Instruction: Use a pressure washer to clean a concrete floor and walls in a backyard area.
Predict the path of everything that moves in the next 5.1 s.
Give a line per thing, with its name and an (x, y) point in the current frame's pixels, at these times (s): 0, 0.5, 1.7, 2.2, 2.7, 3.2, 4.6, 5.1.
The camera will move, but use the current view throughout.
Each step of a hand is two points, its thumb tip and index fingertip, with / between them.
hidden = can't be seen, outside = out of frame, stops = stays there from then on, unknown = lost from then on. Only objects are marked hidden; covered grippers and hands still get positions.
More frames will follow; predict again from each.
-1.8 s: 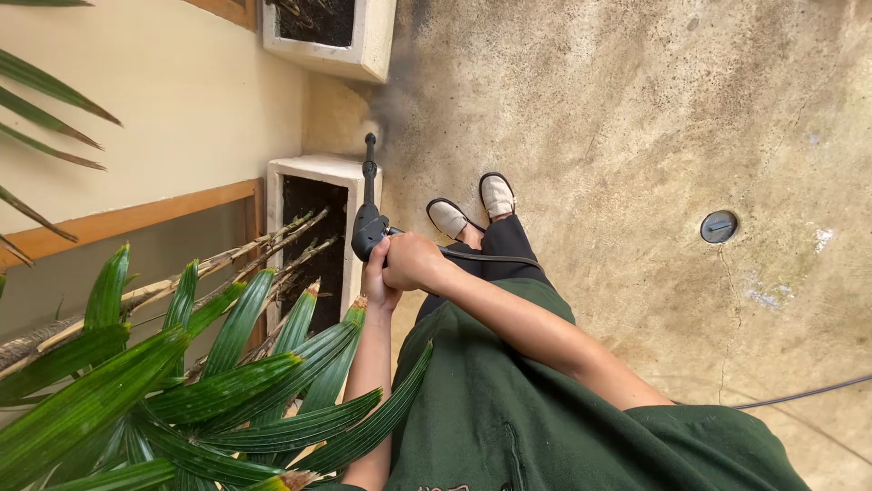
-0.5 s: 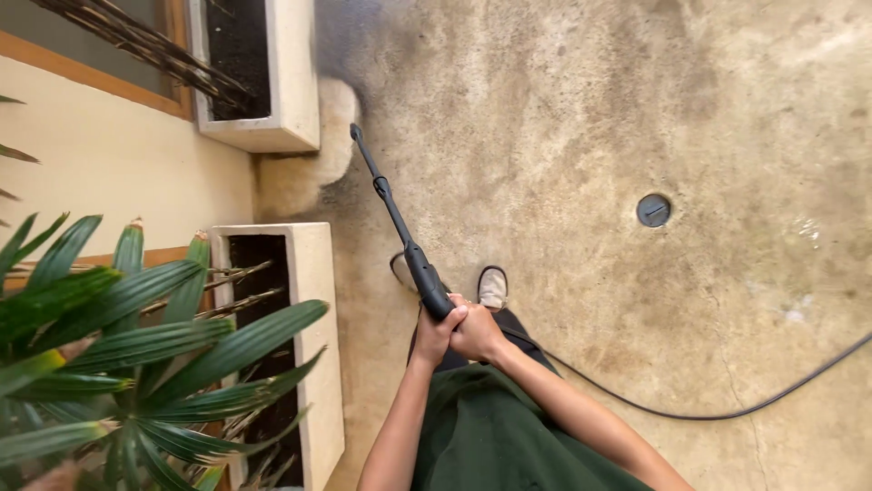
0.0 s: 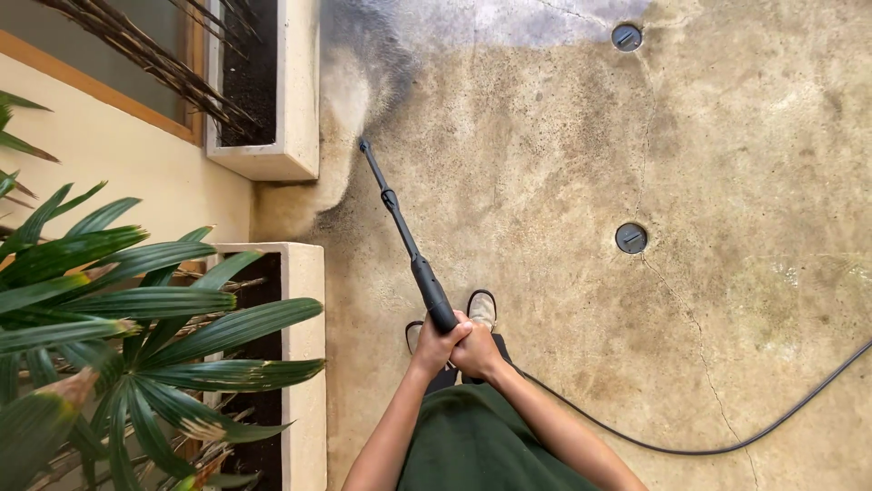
black pressure washer spray gun: (413, 254) (389, 250) (428, 297) (492, 308) (623, 335) (689, 324) (867, 409) (870, 395)
left hand: (469, 326)/(459, 314) (450, 339)/(437, 320) (474, 361)/(470, 357) (532, 393)/(517, 372) (667, 417)/(649, 407) (725, 412)/(702, 389) outside outside
right hand: (446, 338)/(443, 312) (426, 350)/(423, 321) (448, 372)/(447, 358) (503, 394)/(504, 380) (624, 415)/(622, 418) (687, 404)/(683, 399) outside outside

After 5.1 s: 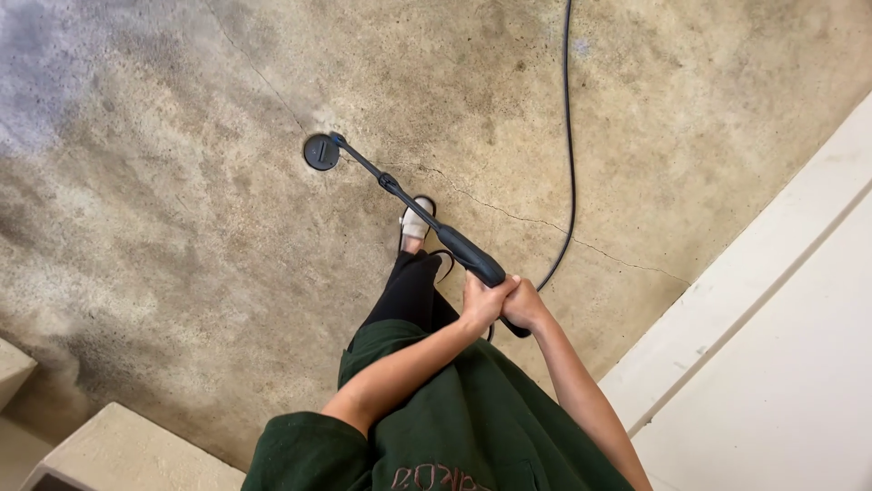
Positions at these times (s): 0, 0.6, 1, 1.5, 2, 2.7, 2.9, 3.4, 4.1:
black pressure washer spray gun: (437, 228) (563, 182) (647, 171) (690, 124) (706, 77) (755, 118) (737, 122) (722, 158) (699, 174)
left hand: (516, 277)/(491, 271) (636, 233)/(612, 232) (736, 214)/(714, 224) (791, 165)/(766, 171) (821, 99)/(798, 111) (866, 112)/(828, 122) (842, 125)/(800, 132) (812, 153)/(783, 156) (790, 176)/(770, 179)
right hand: (492, 297)/(493, 291) (599, 255)/(599, 263) (689, 238)/(688, 245) (741, 193)/(739, 197) (769, 140)/(771, 146) (834, 145)/(831, 148) (818, 152)/(811, 155) (797, 181)/(795, 182) (774, 201)/(767, 197)

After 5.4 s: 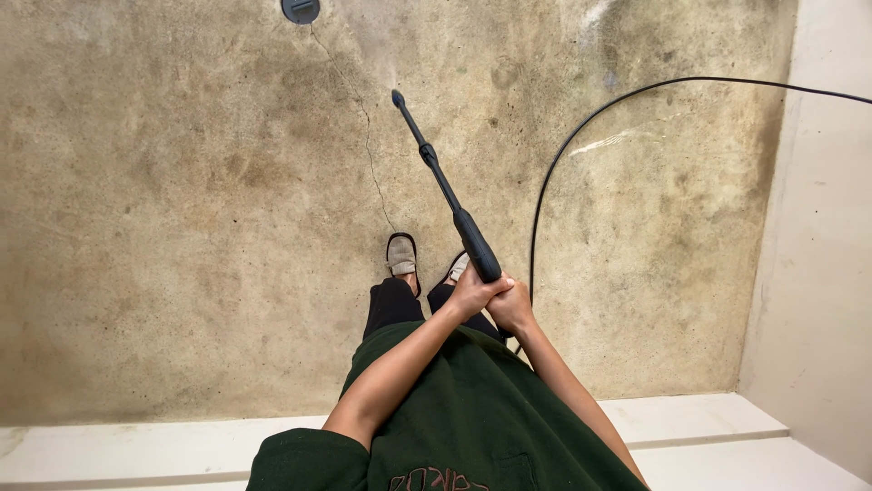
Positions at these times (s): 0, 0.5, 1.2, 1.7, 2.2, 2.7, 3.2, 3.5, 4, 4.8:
black pressure washer spray gun: (456, 211) (460, 193) (424, 190) (389, 179) (263, 209) (265, 235) (241, 254) (238, 247) (225, 236) (208, 247)
left hand: (512, 280)/(496, 266) (510, 272)/(493, 256) (480, 245)/(472, 241) (449, 242)/(443, 242) (306, 290)/(302, 275) (294, 324)/(294, 309) (274, 332)/(275, 315) (276, 335)/(274, 319) (265, 325)/(264, 297) (254, 334)/(252, 310)
right hand: (486, 290)/(484, 280) (483, 277)/(482, 267) (461, 260)/(459, 251) (426, 255)/(423, 244) (280, 296)/(287, 284) (262, 325)/(274, 311) (253, 338)/(263, 324) (251, 340)/(259, 325) (236, 329)/(245, 316) (230, 338)/(237, 321)

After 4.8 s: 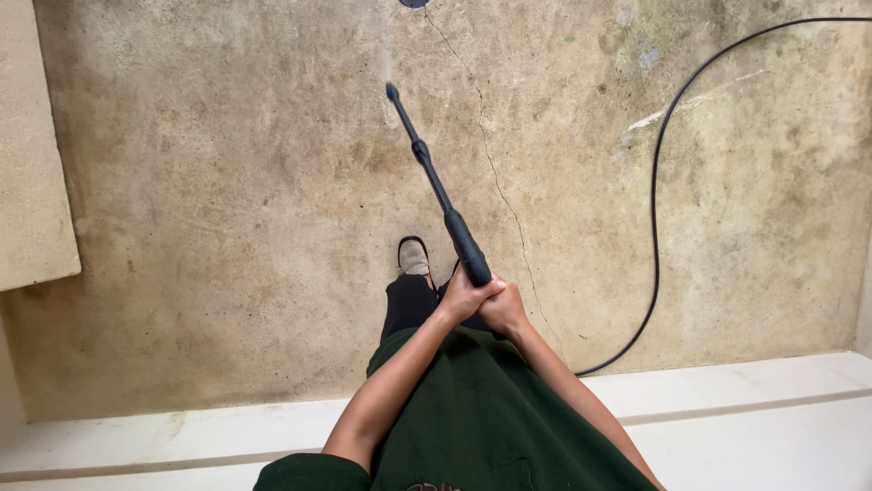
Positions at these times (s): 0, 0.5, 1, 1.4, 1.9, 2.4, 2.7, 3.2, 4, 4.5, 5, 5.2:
black pressure washer spray gun: (447, 207) (445, 193) (387, 134) (335, 77) (317, 72) (314, 55) (291, 73) (279, 76) (403, 186) (426, 206) (377, 201) (401, 208)
left hand: (503, 284)/(486, 265) (496, 261)/(483, 249) (430, 192)/(424, 184) (368, 146)/(366, 140) (355, 140)/(356, 142) (344, 129)/(343, 125) (334, 141)/(332, 134) (322, 153)/(321, 145) (424, 258)/(423, 253) (442, 281)/(440, 273) (405, 281)/(401, 266) (413, 287)/(411, 275)
right hand: (477, 290)/(474, 276) (471, 272)/(470, 257) (402, 201)/(406, 194) (346, 157)/(352, 154) (328, 147)/(332, 139) (322, 144)/(329, 137) (306, 147)/(311, 135) (295, 163)/(303, 156) (401, 262)/(404, 252) (418, 281)/(422, 270) (378, 280)/(385, 271) (388, 287)/(394, 274)

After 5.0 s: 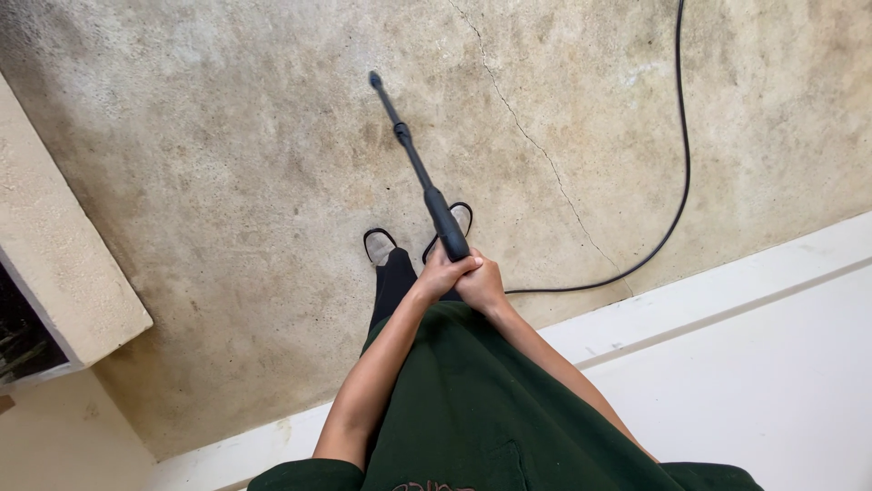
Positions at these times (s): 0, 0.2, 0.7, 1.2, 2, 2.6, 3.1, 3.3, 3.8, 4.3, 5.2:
black pressure washer spray gun: (428, 187) (453, 186) (416, 226) (435, 232) (439, 252) (436, 256) (434, 259) (425, 266) (418, 267) (409, 265) (403, 267)
left hand: (479, 259)/(468, 244) (490, 262)/(481, 250) (473, 281)/(460, 270) (488, 295)/(474, 280) (497, 316)/(482, 302) (493, 315)/(480, 302) (490, 321)/(478, 306) (484, 323)/(474, 308) (480, 321)/(469, 309) (475, 323)/(462, 307) (463, 322)/(455, 307)
right hand: (453, 265)/(455, 254) (464, 269)/(465, 254) (451, 293)/(449, 281) (464, 310)/(464, 297) (472, 329)/(471, 319) (469, 333)/(470, 325) (467, 336)/(465, 323) (461, 337)/(459, 324) (456, 339)/(455, 327) (450, 342)/(448, 325) (440, 341)/(440, 328)

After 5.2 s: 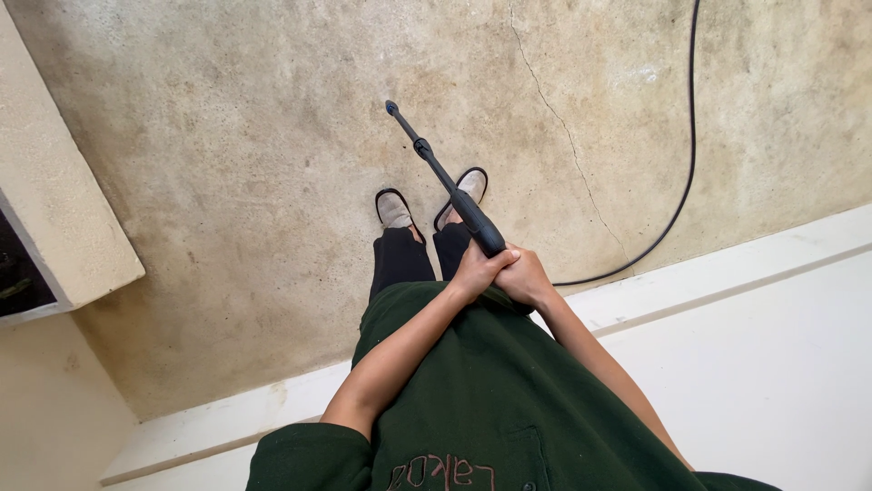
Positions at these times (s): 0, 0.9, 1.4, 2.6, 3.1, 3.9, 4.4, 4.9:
black pressure washer spray gun: (455, 194) (441, 190) (445, 164) (448, 160) (436, 124) (440, 123) (437, 120) (433, 118)
left hand: (515, 251)/(502, 240) (505, 242)/(492, 233) (507, 238)/(491, 226) (510, 234)/(494, 223) (497, 190)/(482, 185) stops
right hand: (490, 269)/(488, 259) (482, 261)/(478, 249) (480, 256)/(480, 242) (483, 252)/(481, 238) (471, 208)/(467, 196) (476, 210)/(472, 192) (472, 209)/(468, 189) (468, 206)/(465, 184)

